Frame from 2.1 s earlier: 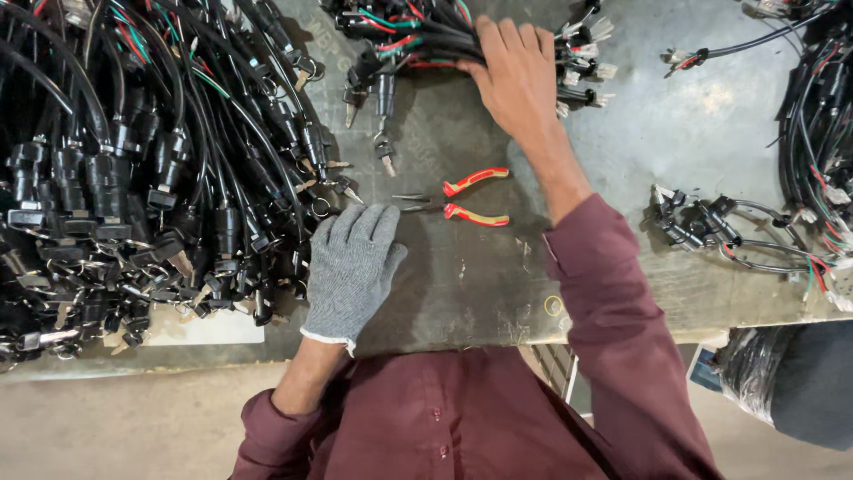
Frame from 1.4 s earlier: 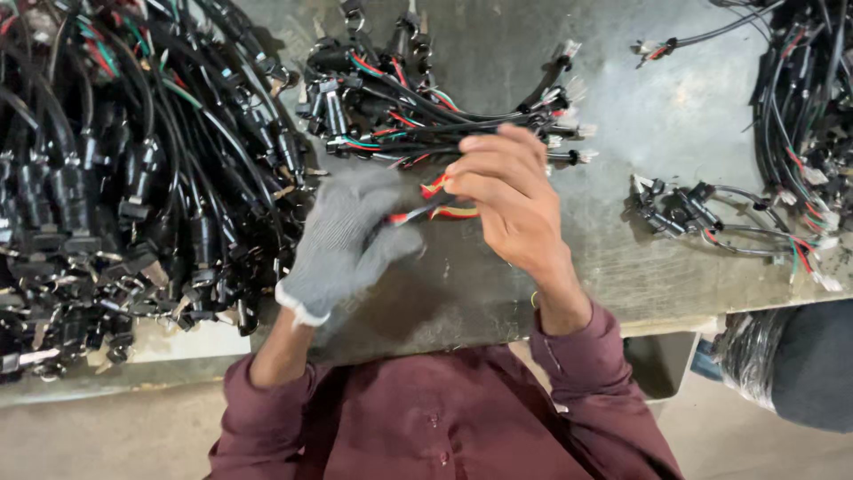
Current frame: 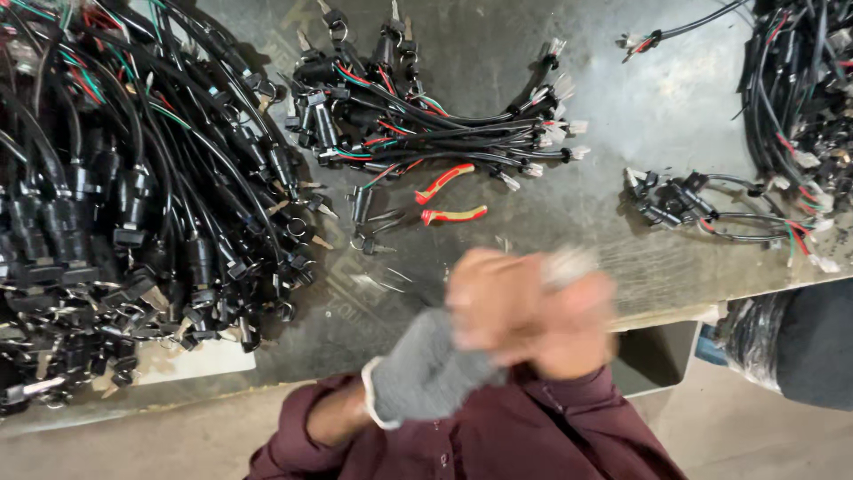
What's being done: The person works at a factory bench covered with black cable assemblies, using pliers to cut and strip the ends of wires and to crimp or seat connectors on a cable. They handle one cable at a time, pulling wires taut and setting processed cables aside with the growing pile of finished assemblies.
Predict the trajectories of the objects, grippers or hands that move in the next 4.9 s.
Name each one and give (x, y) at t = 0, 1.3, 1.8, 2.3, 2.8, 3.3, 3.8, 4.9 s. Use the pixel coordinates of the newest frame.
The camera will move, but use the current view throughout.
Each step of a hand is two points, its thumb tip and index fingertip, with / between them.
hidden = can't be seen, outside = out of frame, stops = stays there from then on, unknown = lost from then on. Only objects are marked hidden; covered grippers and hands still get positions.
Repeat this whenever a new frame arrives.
long black cable with key lock: hidden (265, 296) (288, 296) (311, 275) (327, 319) (311, 290) (357, 203) (357, 202)
left hand: (485, 354)/(492, 351) (375, 283)/(351, 258) (365, 274)/(348, 259) (388, 277)/(366, 249) (416, 327)/(421, 295) (416, 310)/(420, 307) (392, 280)/(405, 263) (369, 293)/(378, 274)
right hand: (585, 293)/(535, 340) (406, 283)/(390, 250) (395, 290)/(397, 253) (397, 279)/(402, 266) (407, 323)/(425, 328) (416, 322)/(402, 300) (582, 274)/(636, 208) unknown

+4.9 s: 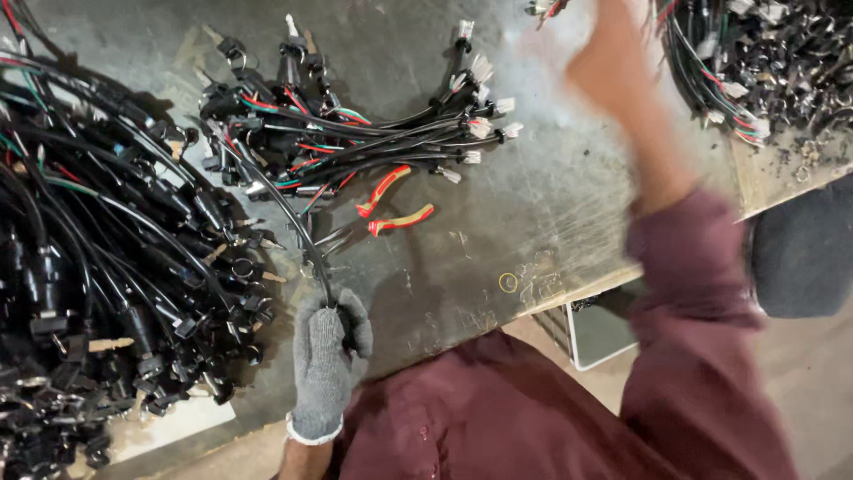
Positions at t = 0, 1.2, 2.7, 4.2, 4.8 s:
red and yellow pliers: (376, 217) (394, 269) (410, 293) (381, 230) (381, 230)
long black cable with key lock: (296, 227) (394, 188) (385, 207) hidden hidden
left hand: (328, 316)/(337, 293) (354, 323)/(351, 294) (384, 322)/(352, 283) (273, 287)/(206, 232) (357, 298)/(364, 275)

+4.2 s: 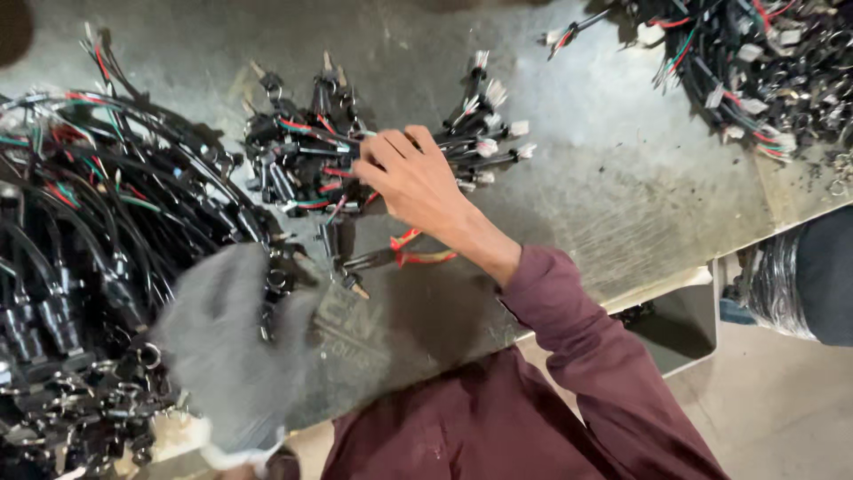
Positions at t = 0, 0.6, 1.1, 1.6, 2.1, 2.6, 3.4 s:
black lock cable with white connector: hidden (389, 238) (303, 370) (306, 326) (456, 301) (255, 319) (251, 281)
left hand: (302, 294)/(246, 244) (378, 308)/(385, 287) (370, 324)/(382, 302) (361, 341)/(352, 314) (427, 340)/(419, 316) (354, 295)/(336, 272) (384, 299)/(365, 268)
right hand: (375, 179)/(362, 167) (404, 220)/(397, 191) (354, 386)/(332, 385) (370, 338)/(375, 297) (663, 232)/(560, 254) (396, 290)/(388, 262) (404, 294)/(389, 287)

